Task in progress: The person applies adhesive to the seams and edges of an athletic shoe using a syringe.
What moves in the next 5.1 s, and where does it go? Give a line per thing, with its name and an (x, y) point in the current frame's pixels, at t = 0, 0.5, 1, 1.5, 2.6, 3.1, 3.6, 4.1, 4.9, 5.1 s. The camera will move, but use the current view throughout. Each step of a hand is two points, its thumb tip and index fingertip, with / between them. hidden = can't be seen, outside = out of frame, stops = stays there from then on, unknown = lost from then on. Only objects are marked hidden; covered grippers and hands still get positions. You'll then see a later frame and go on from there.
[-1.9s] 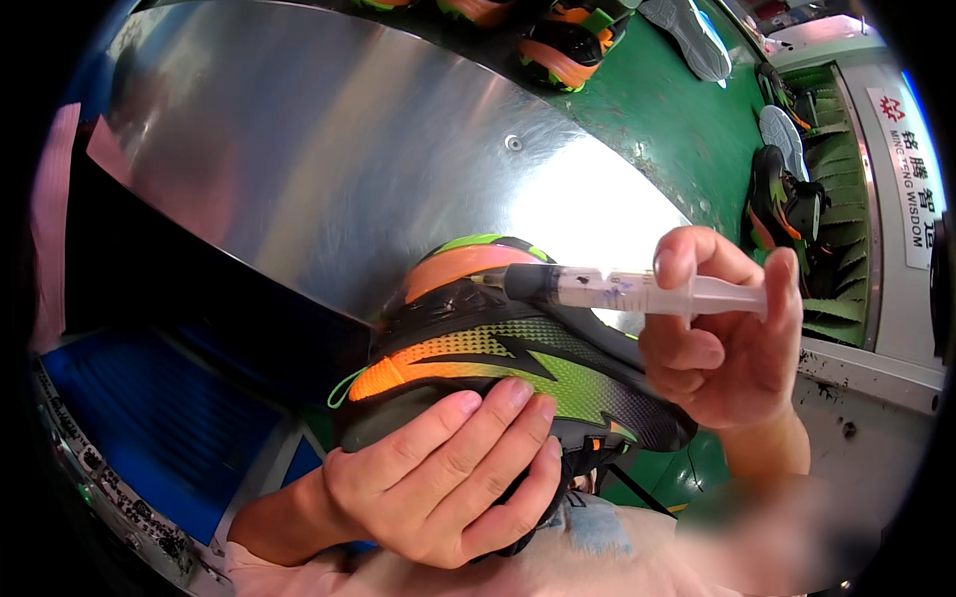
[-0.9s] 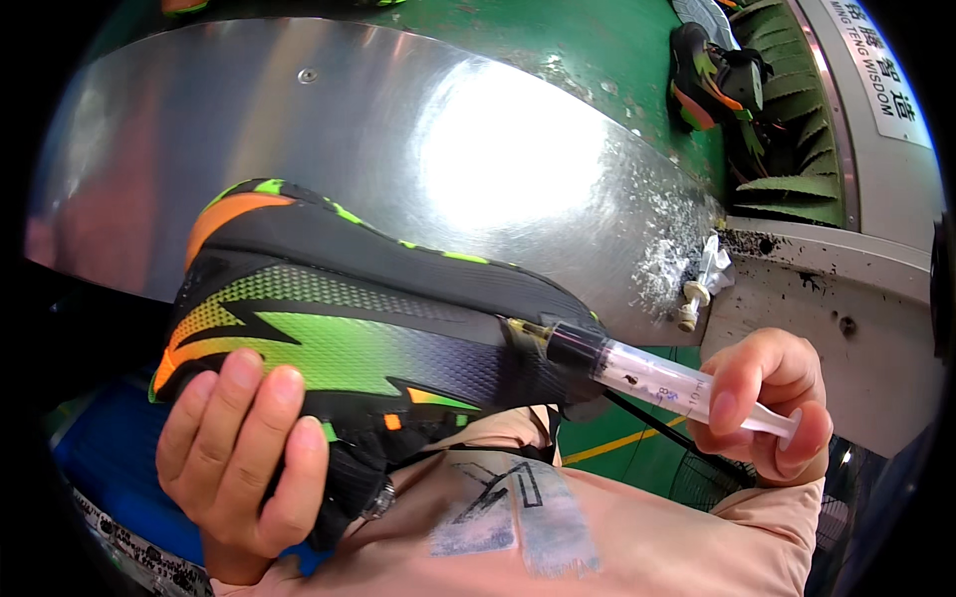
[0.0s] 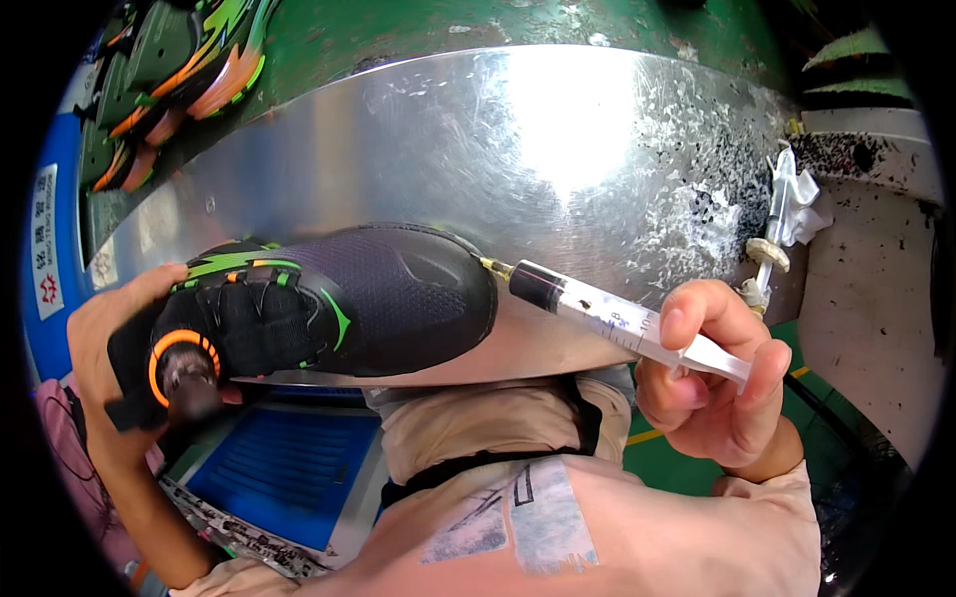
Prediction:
black, green and orange athletic shoe: (321, 306) (293, 336) (336, 323) (358, 295) (290, 276) (327, 361) (361, 333) (405, 347) (369, 350) (331, 326)
syringe with black adhesive: (612, 318) (588, 309) (593, 295) (556, 384) (540, 197) stops
clear syringe with cloth-wrapped grip: (774, 231) (774, 231) (774, 231) (774, 231) (774, 231) (742, 327) (441, 292) (549, 298) (625, 442) (554, 439)
left hand: (216, 394)/(162, 275) (247, 477)/(146, 375) (297, 483)/(247, 435) (319, 404)/(258, 346) (182, 353)/(159, 272) (325, 449)/(336, 425) (414, 456)/(428, 448) (525, 528)/(540, 517) (403, 477)/(411, 479) (361, 457)/(361, 453)
right hand: (811, 355)/(620, 330) (742, 390)/(575, 339) (716, 400)/(566, 305) (563, 502)/(518, 381) (655, 273)/(691, 182) (697, 390)/(736, 282) unknown

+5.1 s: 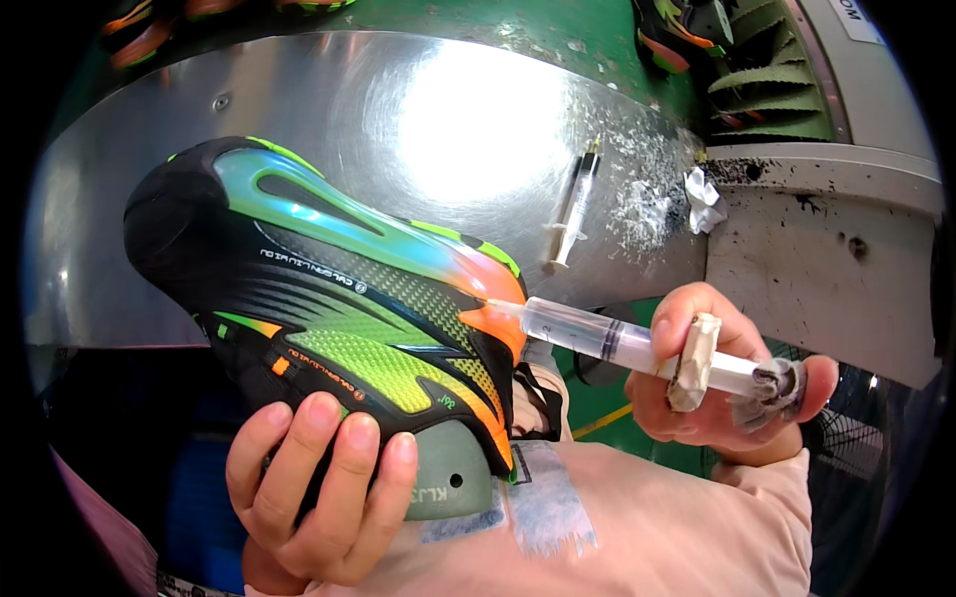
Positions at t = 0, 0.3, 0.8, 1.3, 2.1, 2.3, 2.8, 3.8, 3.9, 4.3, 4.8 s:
black, green and orange athletic shoe: (341, 306) (327, 299) (348, 283) (356, 272) (341, 269) (330, 294) (334, 374) (306, 122) outside (617, 34) (675, 16)
clear syringe with cloth-wrapped grip: (642, 349) (638, 338) (639, 296) (659, 291) (587, 399) (591, 370) (644, 397) (840, 258) (788, 248) (656, 268) (677, 220)
left hand: (377, 463)/(397, 451) (354, 464)/(372, 444) (394, 450)/(417, 434) (408, 443)/(429, 424) (379, 449)/(399, 419) (372, 452)/(375, 417) (322, 463)/(331, 413) unknown
right hand: (876, 361)/(624, 336) (934, 283)/(610, 310) unknown

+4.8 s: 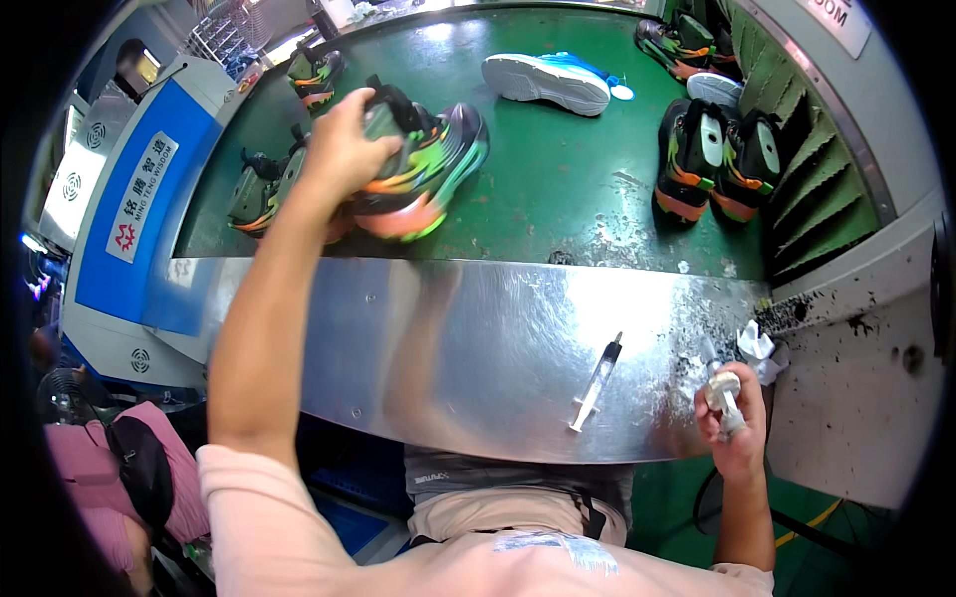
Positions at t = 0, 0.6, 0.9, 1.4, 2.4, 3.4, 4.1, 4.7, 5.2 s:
black, green and orange athletic shoe: (418, 164) (424, 376) (401, 361) (438, 400) (445, 399) (431, 418) (437, 407) (436, 399) (413, 395)
clear syringe with cloth-wrapped grip: (720, 385) (788, 384) (798, 354) (793, 361) (489, 344) (540, 460) (492, 423) (424, 414) (493, 467)
left hand: (396, 147)/(368, 92) (385, 399)/(383, 381) (356, 425)/(344, 305) (431, 479)/(450, 457) (471, 525)/(489, 505) (435, 516)/(449, 503) (443, 533)/(460, 523) (452, 526)/(464, 508) (421, 509)/(437, 495)
right hand: (733, 433)/(717, 371) (805, 392)/(783, 348) (808, 357)/(797, 327) (855, 375)/(787, 340) (672, 247)/(471, 319) (604, 502)/(566, 436) outside/(502, 367) (189, 346)/(513, 388) (439, 483)/(543, 442)

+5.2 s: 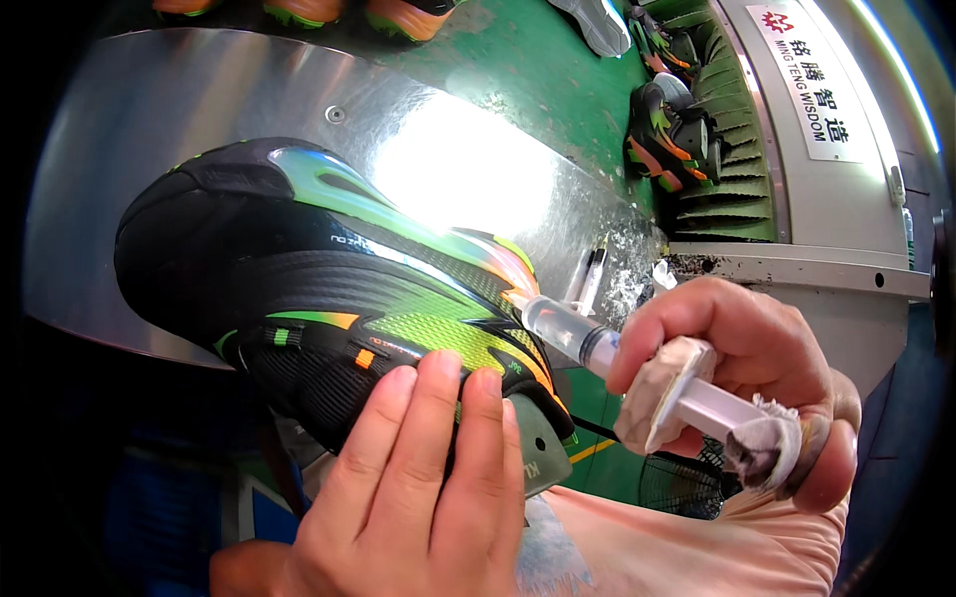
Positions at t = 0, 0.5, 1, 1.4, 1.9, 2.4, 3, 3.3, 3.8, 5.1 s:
black, green and orange athletic shoe: (351, 306) (348, 311) (315, 308) (312, 212) (294, 181) (323, 255) (376, 276) (366, 274) (362, 264) (298, 300)
clear syringe with cloth-wrapped grip: (642, 376) (607, 354) (552, 382) (531, 345) (531, 308) (553, 260) (683, 254) (605, 322) (572, 349) (616, 306)
left hand: (494, 476)/(497, 447) (417, 471)/(423, 433) (261, 433)/(296, 322) (259, 222)/(305, 54) (249, 218)/(275, 96) (257, 373)/(274, 374) (325, 400)/(351, 400) (335, 424)/(359, 399) (338, 421)/(355, 403) (273, 417)/(286, 421)
right hand: (687, 399)/(632, 345) (805, 356)/(584, 342) (731, 395)/(552, 350) (676, 402)/(469, 318) (665, 374)/(543, 259) (531, 488)/(581, 232) (657, 285)/(667, 244) (630, 342)/(613, 312) (745, 338)/(561, 332) (604, 325)/(625, 280)

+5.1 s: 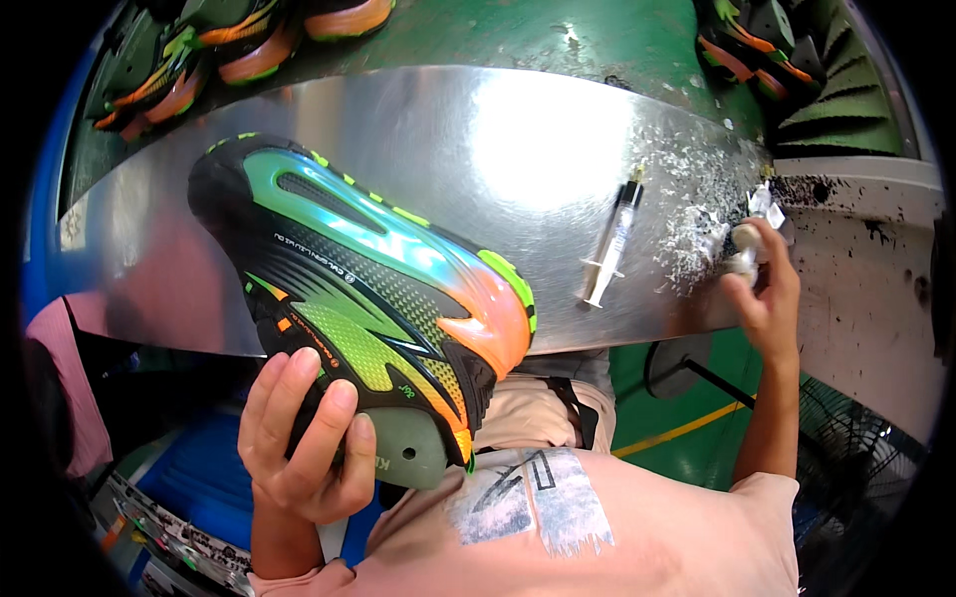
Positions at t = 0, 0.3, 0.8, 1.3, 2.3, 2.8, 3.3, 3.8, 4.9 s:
black, green and orange athletic shoe: (366, 306) (301, 169) (273, 194) (355, 354) (407, 374) (289, 370) (238, 294) (200, 290) (279, 342)
syringe with black adhesive: (614, 242) (614, 242) (619, 241) (719, 239) (597, 305) (527, 504) (461, 318) (514, 264) (444, 551)
clear syringe with cloth-wrapped grip: (747, 246) (752, 146) stops
left hand: (356, 411)/(360, 418) (184, 266)/(164, 124) (173, 204)/(223, 79) (308, 413)/(310, 384) (413, 488)/(431, 451) (179, 432)/(164, 391) (116, 317)/(101, 255) (123, 398)/(68, 281) (196, 508)/(132, 426)
right hand: (731, 273)/(752, 215) (625, 330)/(673, 213) (576, 310)/(600, 262) (916, 307)/(739, 281) unknown

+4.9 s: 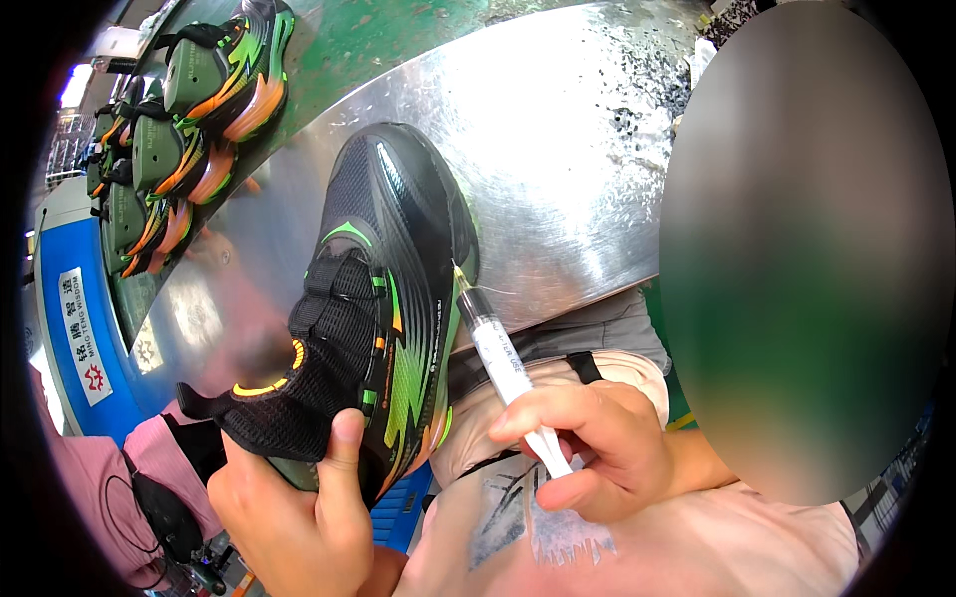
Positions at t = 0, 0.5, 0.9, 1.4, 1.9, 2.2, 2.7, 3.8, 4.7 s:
black, green and orange athletic shoe: (373, 313) (277, 57) outside outside outside outside outside outside hidden
black, green and orange athletic shoe: (232, 72) (232, 72) (232, 72) (238, 84) (270, 197) (347, 294) (429, 273) (415, 324) (308, 304)
syringe with black adhesive: (505, 370) (529, 164) (583, 225) (568, 116) (589, 71) (603, 83) (300, 176) (434, 254) (485, 187)
left hand: (343, 432)/(288, 406) (255, 30)/(232, 63) outside (256, 98)/(240, 99) (279, 269)/(215, 196) (323, 336)/(321, 333) (430, 347)/(429, 329) (369, 417)/(368, 409) (251, 369)/(199, 273)
right hand: (533, 511)/(491, 400) (550, 258)/(526, 198) (611, 286)/(595, 247) (602, 130)/(576, 121) (587, 96)/(575, 85) (640, 61)/(614, 78) outside/(280, 157) (342, 39)/(477, 265) (620, 112)/(515, 203)

